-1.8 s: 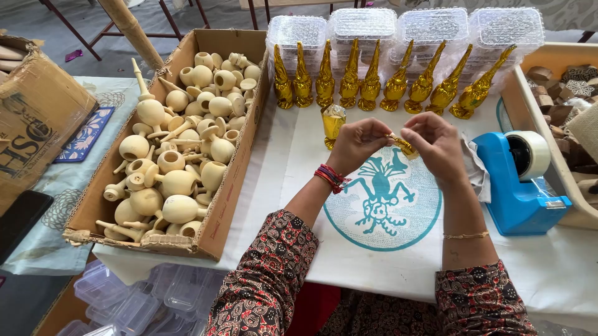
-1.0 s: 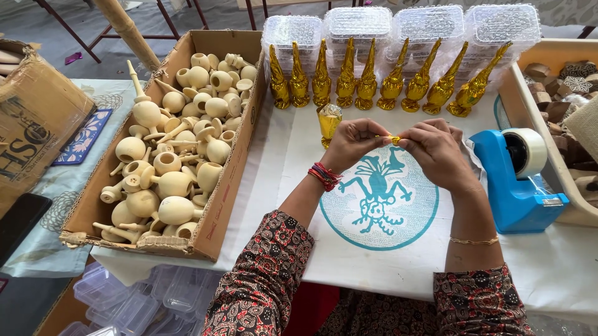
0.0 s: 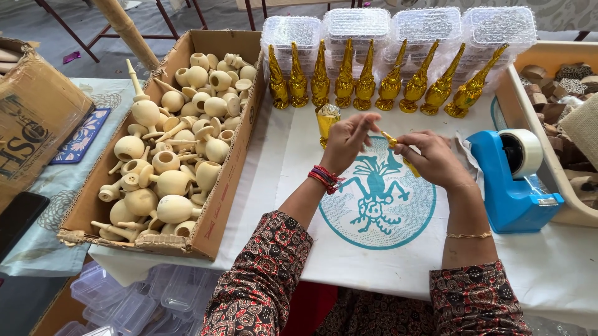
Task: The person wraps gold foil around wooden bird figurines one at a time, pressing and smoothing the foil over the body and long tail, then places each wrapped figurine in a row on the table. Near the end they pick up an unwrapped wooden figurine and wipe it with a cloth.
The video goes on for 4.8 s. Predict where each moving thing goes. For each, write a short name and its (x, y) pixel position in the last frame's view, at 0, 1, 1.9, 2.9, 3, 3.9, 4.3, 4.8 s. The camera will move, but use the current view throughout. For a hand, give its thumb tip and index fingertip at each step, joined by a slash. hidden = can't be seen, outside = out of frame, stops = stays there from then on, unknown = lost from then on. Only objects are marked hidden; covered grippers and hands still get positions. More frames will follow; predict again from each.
gold foil-wrapped pointed top piece: (400, 152) (390, 157) (388, 156) (390, 147) (387, 127) (420, 152) (435, 164) (435, 164)
gold foil-wrapped figurine body: (327, 125) (327, 125) (327, 125) (327, 125) (327, 125) (329, 126) (371, 142) (370, 152)
left hand: (370, 120)/(379, 118) (381, 132)/(377, 139) (383, 136)/(382, 138) (379, 130)/(381, 125) (379, 127)/(378, 123) (333, 135)/(330, 114) (372, 159)/(369, 126) (364, 143)/(368, 141)
right hand: (396, 150)/(395, 144) (390, 153)/(377, 138) (392, 144)/(374, 145) (391, 141)/(377, 140) (386, 135)/(381, 130) (399, 141)/(412, 122) (372, 157)/(378, 129) (372, 156)/(375, 137)

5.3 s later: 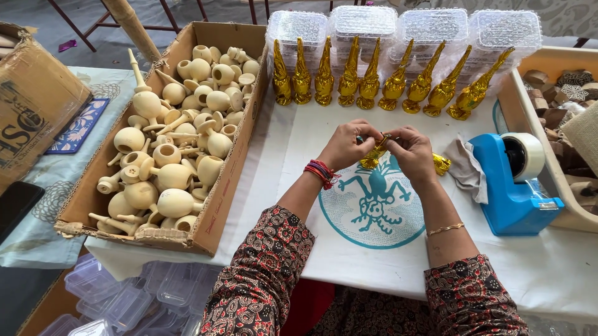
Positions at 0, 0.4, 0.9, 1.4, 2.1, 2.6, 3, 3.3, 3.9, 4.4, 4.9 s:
gold foil-wrapped pointed top piece: (439, 163) (439, 163) (439, 163) (439, 163) (439, 163) (415, 149) (430, 124) (422, 118) (413, 117) (413, 120) (396, 127)
left hand: (373, 139)/(380, 138) (372, 139)/(372, 136) (374, 146)/(371, 140) (379, 150)/(380, 140) (379, 152)/(383, 112) (382, 152)/(390, 112) (382, 147)/(391, 116) (401, 148)/(399, 111) (382, 125)/(385, 119) (383, 128)/(388, 121) (372, 132)/(366, 111)
right hand: (385, 140)/(382, 136) (380, 140)/(383, 134) (375, 149)/(378, 144) (378, 146)/(376, 144) (378, 146)/(378, 137) (415, 156)/(428, 138) (423, 135)/(433, 123) (426, 129)/(430, 110) (401, 137)/(398, 114) (401, 135)/(403, 109) (382, 134)/(388, 121)

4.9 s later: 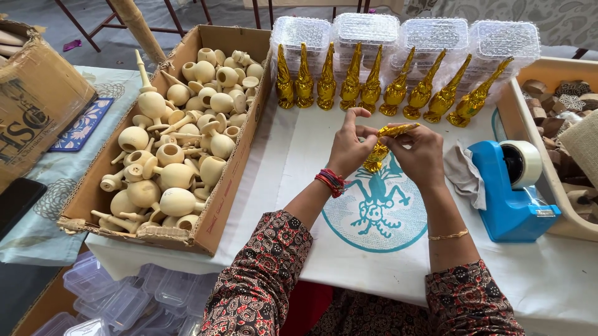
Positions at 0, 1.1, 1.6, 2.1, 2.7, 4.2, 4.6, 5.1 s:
gold foil-wrapped pointed top piece: (396, 131) (387, 131) (384, 131) (384, 131) (375, 133) (516, 76) (521, 88) (515, 92)
gold foil-wrapped figurine body: (376, 156) (375, 160) (375, 159) (376, 160) (372, 161) (497, 111) (496, 111) (492, 115)
left hand: (372, 136)/(367, 115) (380, 147)/(385, 135) (375, 141)/(380, 135) (374, 144)/(375, 142) (369, 140)/(376, 134) (364, 157)/(373, 138) (364, 160)/(373, 142) (363, 161)/(373, 143)
right hand: (383, 138)/(388, 125) (377, 140)/(385, 137) (387, 145)/(387, 131) (381, 145)/(384, 137) (375, 150)/(376, 134) (488, 112)/(514, 90) (498, 115)/(518, 97) (500, 119)/(517, 98)

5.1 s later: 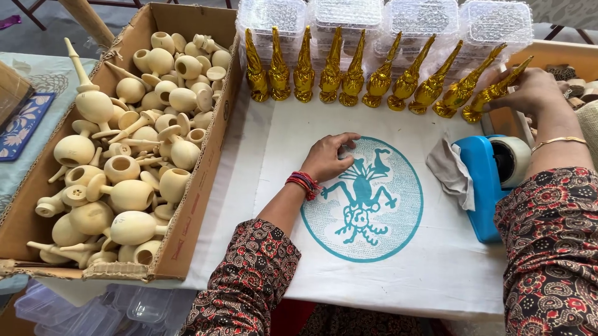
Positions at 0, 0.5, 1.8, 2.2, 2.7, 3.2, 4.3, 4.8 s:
gold foil-wrapped pointed top piece: (505, 81) (504, 78) (520, 82) stops
gold foil-wrapped figurine body: (481, 105) (481, 105) (494, 108) stops
grey wiping cloth: (450, 170) (450, 170) (396, 152) (361, 141) (373, 143) (373, 146) (372, 151) (373, 151)
unwrapped wooden figurine body: hidden hidden (167, 117) (159, 119) (317, 164) (374, 181) stops
left hand: (348, 158)/(359, 137) (350, 158)/(359, 137) (182, 111)/(166, 101) (173, 111)/(167, 106) (309, 134)/(313, 130) (279, 94)/(246, 85) (269, 92)/(251, 97) (293, 109)/(294, 102)
right hand: (488, 109)/(506, 86) (488, 106)/(505, 81) (398, 149)/(401, 143) (367, 149)/(363, 139) (381, 145)/(381, 139) (374, 144)/(371, 140) (371, 154)/(368, 151) (371, 153)/(366, 150)

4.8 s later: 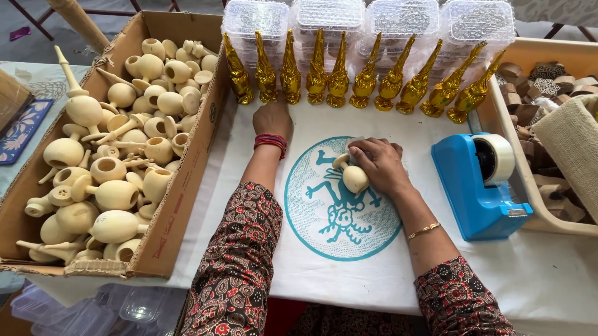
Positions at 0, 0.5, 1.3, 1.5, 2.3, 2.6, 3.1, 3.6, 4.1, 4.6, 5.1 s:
gold foil-wrapped figurine: (291, 77) (291, 77) (291, 77) (290, 77) (289, 75) (289, 69) (282, 70) (280, 71) stops
gold foil-wrapped figurine: (316, 77) (316, 77) (316, 77) (316, 77) (316, 77) (316, 77) (316, 77) (316, 77) (317, 70) (305, 68) (301, 68)
left hand: (280, 110)/(281, 103) (276, 110)/(276, 109) (282, 86)/(282, 87) (302, 106)/(302, 102) (299, 105)/(293, 104) (300, 83)/(281, 78) (293, 85)/(276, 78) (297, 81)/(275, 64) (324, 89)/(305, 68) (313, 87)/(296, 70) (320, 80)/(302, 65)

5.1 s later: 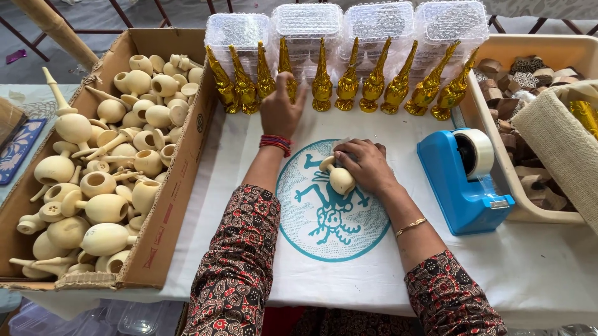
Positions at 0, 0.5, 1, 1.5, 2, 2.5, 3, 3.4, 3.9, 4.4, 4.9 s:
grey wiping cloth: (340, 147) (341, 146) (340, 146) (341, 146) (344, 156) (351, 158) (363, 163) stops
gold foil-wrapped figurine: (321, 84) (321, 80) (309, 78) (308, 80) (305, 86) stops
gold foil-wrapped figurine: (348, 84) (348, 84) (348, 84) (348, 84) (348, 84) (348, 84) (348, 84) (348, 86) (328, 87) stops
left hand: (306, 88)/(287, 75) (333, 95)/(318, 85) (320, 93)/(304, 83) (319, 92)/(294, 67) (307, 125)/(299, 122) (306, 124)/(304, 125) (311, 125)/(305, 124) (324, 138)/(319, 139) (328, 142)/(322, 143) stops
right hand: (336, 154)/(335, 153) (337, 153)/(335, 153) (336, 154)/(334, 153) (337, 153)/(335, 153) (346, 146)/(350, 135) (343, 156)/(347, 148) (354, 125)/(369, 110) (339, 99)/(359, 90) (319, 100)/(337, 84) (354, 99)/(394, 73) (358, 101)/(378, 84)

